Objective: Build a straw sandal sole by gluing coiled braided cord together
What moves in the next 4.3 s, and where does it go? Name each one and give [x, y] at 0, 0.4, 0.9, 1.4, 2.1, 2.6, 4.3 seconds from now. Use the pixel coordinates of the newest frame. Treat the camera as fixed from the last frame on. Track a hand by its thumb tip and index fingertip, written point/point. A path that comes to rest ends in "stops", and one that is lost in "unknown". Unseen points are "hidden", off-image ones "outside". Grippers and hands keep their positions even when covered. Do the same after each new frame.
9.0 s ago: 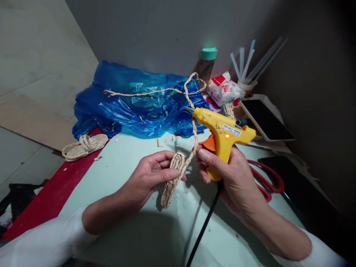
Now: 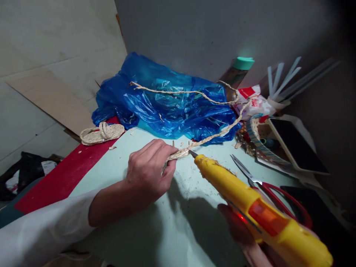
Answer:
yellow hot glue gun: hidden [282, 180] [231, 182] [233, 192] [237, 219] stops
coiled straw sole with trailing braided cord: [171, 158] [165, 152] [161, 143] [174, 158] [205, 181] [211, 188] [201, 202]
left hand: [171, 158]/[177, 154] [174, 150]/[173, 150] [176, 136]/[169, 138] [189, 149]/[182, 152] [220, 185]/[209, 181] [221, 194]/[203, 192] unknown

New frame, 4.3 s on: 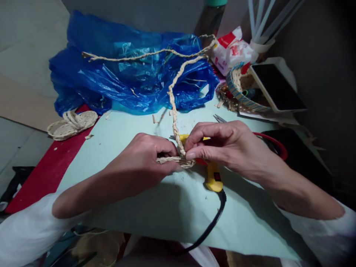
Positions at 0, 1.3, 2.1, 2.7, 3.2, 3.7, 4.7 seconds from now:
coiled straw sole with trailing braided cord: [175, 161] [176, 162] [173, 145] [176, 152] [180, 149] stops
right hand: [183, 153]/[189, 157] [181, 151]/[187, 159] [189, 158]/[182, 130] [188, 164]/[176, 144] [188, 163]/[181, 138] [188, 158]/[181, 127] [196, 142]/[181, 135]

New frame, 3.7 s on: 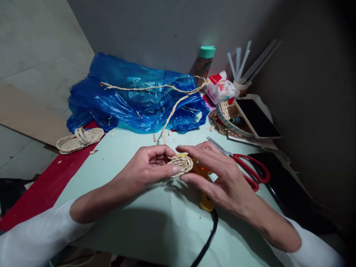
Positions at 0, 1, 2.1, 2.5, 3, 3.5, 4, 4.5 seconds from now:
coiled straw sole with trailing braided cord: [176, 165] [177, 166] [249, 102] [207, 85] [176, 76] [177, 84] [183, 83] [182, 73]
left hand: [183, 168]/[179, 165] [184, 165]/[185, 163] [201, 99]/[190, 83] [193, 29]/[199, 21] [163, 45]/[164, 44] [161, 38]/[165, 58] [123, 31]/[115, 38] [173, 47]/[180, 64]
right hand: [183, 176]/[178, 150] [190, 163]/[178, 156] [251, 103]/[248, 127] [212, 83]/[213, 114] [187, 80]/[187, 103] [181, 83]/[193, 112] [186, 81]/[190, 104] [176, 79]/[173, 98]

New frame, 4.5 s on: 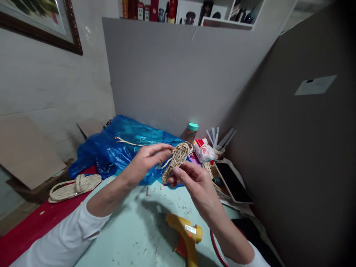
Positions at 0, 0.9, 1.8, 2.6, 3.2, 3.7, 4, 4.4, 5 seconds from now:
coiled straw sole with trailing braided cord: [176, 162] [186, 184] [180, 192] [155, 229] [151, 226] [158, 231] [156, 226] [158, 232] [159, 252]
left hand: [173, 150]/[176, 154] [179, 183]/[179, 190] [170, 187]/[168, 188] [167, 230]/[172, 216] [157, 210]/[169, 212] [165, 241]/[177, 220] [160, 221]/[169, 216] [164, 232]/[173, 216] [164, 251]/[175, 238]
right hand: [173, 167]/[170, 173] [188, 184]/[189, 190] [193, 192]/[187, 198] outside/[156, 222] [184, 213]/[186, 238] [181, 214]/[176, 226] [179, 219]/[175, 220] [186, 214]/[197, 246] [178, 198]/[175, 188]

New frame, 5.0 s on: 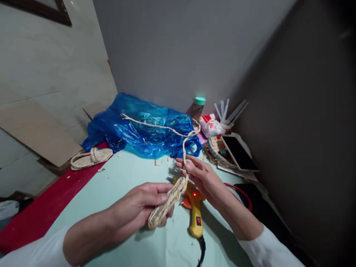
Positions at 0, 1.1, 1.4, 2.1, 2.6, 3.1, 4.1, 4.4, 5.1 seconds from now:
coiled straw sole with trailing braided cord: [168, 202] [195, 191] [180, 184] [170, 188] [174, 180] [174, 190] stops
left hand: [172, 199]/[182, 192] [205, 184]/[211, 188] [185, 191]/[186, 187] [175, 189]/[173, 188] [169, 180]/[170, 180] [175, 189]/[177, 194] [171, 181]/[173, 189] [168, 175]/[172, 178] [173, 187]/[173, 178]
right hand: [184, 162]/[181, 156] outside/[312, 43] [242, 96]/[225, 114] [185, 189]/[180, 173] [188, 185]/[184, 177] [183, 192]/[176, 185] [176, 199]/[173, 185] stops

